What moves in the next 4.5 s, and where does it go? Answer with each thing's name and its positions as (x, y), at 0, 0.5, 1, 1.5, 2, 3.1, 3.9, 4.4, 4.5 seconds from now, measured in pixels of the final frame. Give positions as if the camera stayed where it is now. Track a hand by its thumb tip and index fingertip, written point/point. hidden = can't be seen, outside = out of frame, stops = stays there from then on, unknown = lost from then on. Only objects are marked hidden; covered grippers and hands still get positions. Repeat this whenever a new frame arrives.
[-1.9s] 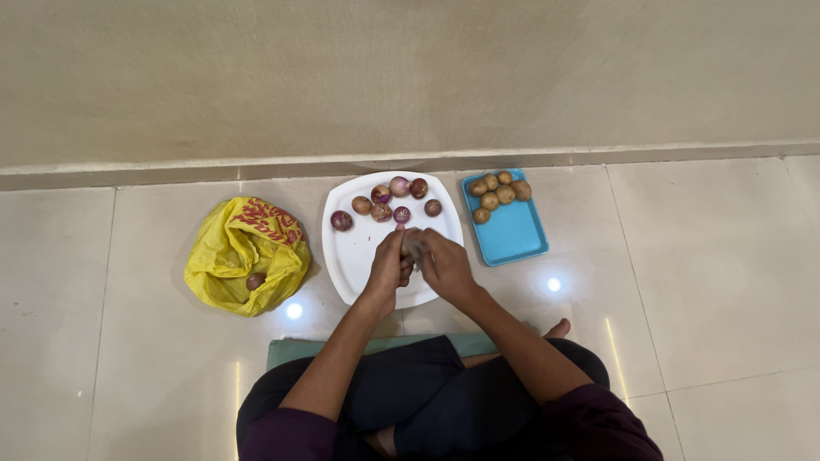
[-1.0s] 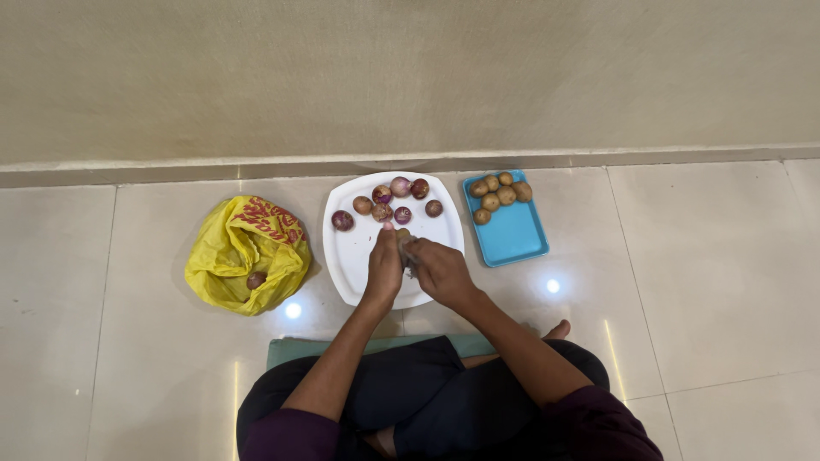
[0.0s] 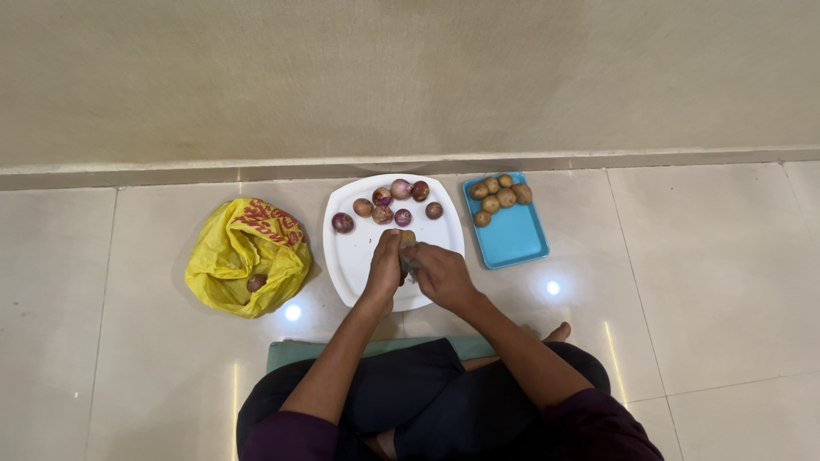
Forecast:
small grey cloth: (409, 261) (418, 249) (416, 249) (424, 246) (411, 257) (421, 245) (418, 248) (407, 257) (421, 244)
right hand: (423, 263)/(409, 249) (424, 252)/(416, 237) (421, 258)/(412, 242) (427, 248)/(423, 233) (425, 258)/(415, 250) (427, 252)/(420, 234) (425, 249)/(417, 233) (424, 258)/(411, 243) (427, 249)/(418, 237)

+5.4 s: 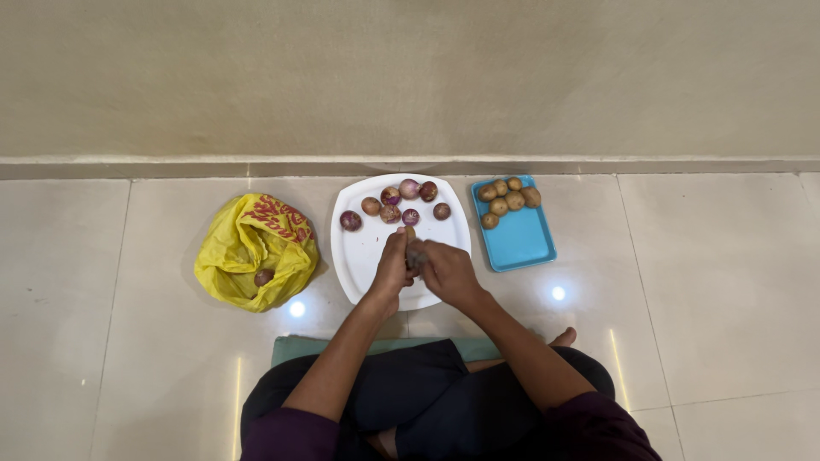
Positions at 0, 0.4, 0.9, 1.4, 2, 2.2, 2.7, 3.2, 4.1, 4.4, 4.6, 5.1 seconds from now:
brown potato: (410, 238) (414, 244) (417, 243) (428, 247) (421, 249) (422, 247) (419, 250) (422, 248) (413, 249) (409, 246) (417, 247) (419, 251)
small grey cloth: (415, 254) (425, 241) (424, 245) (436, 256) (431, 258) (438, 249) (426, 256) (433, 259) (420, 262) (424, 258) (433, 253) (427, 257)
left hand: (401, 230)/(416, 243) (402, 227)/(417, 247) (405, 228)/(423, 246) (416, 236)/(433, 238) (407, 238)/(424, 247) (411, 238)/(433, 243) (408, 236)/(424, 252) (408, 239)/(428, 251) (401, 240)/(424, 246) (396, 236)/(417, 237) (402, 236)/(421, 246) (407, 237)/(422, 249)
right hand: (424, 256)/(415, 242) (430, 247)/(423, 230) (432, 252)/(424, 236) (443, 260)/(435, 244) (432, 261)/(428, 246) (440, 251)/(436, 240) (435, 256)/(428, 241) (435, 255)/(428, 240) (433, 263)/(422, 247) (432, 260)/(426, 242) stops

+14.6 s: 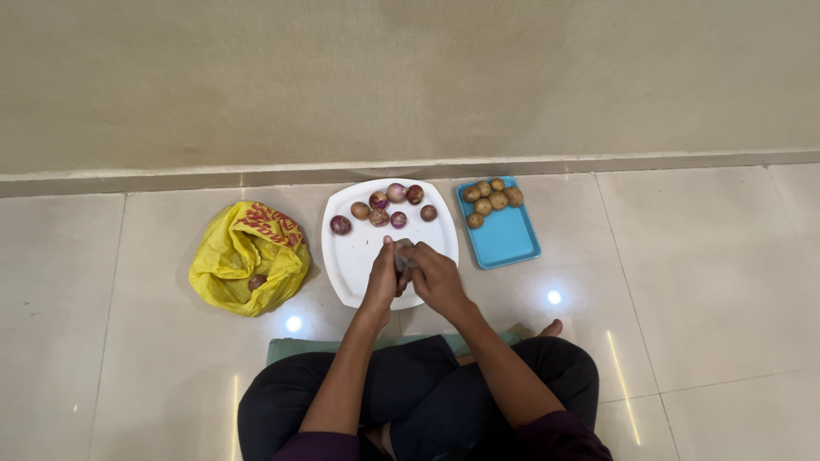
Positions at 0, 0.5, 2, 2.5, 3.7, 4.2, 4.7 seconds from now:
small grey cloth: (405, 257) (417, 247) (407, 258) (422, 251) (412, 257) (413, 257) (419, 252)
left hand: (388, 239)/(411, 258) (386, 237)/(409, 248) (386, 238)/(410, 241) (398, 238)/(414, 254) (394, 239)/(406, 255) (395, 241)/(414, 248) (397, 244)/(415, 245)

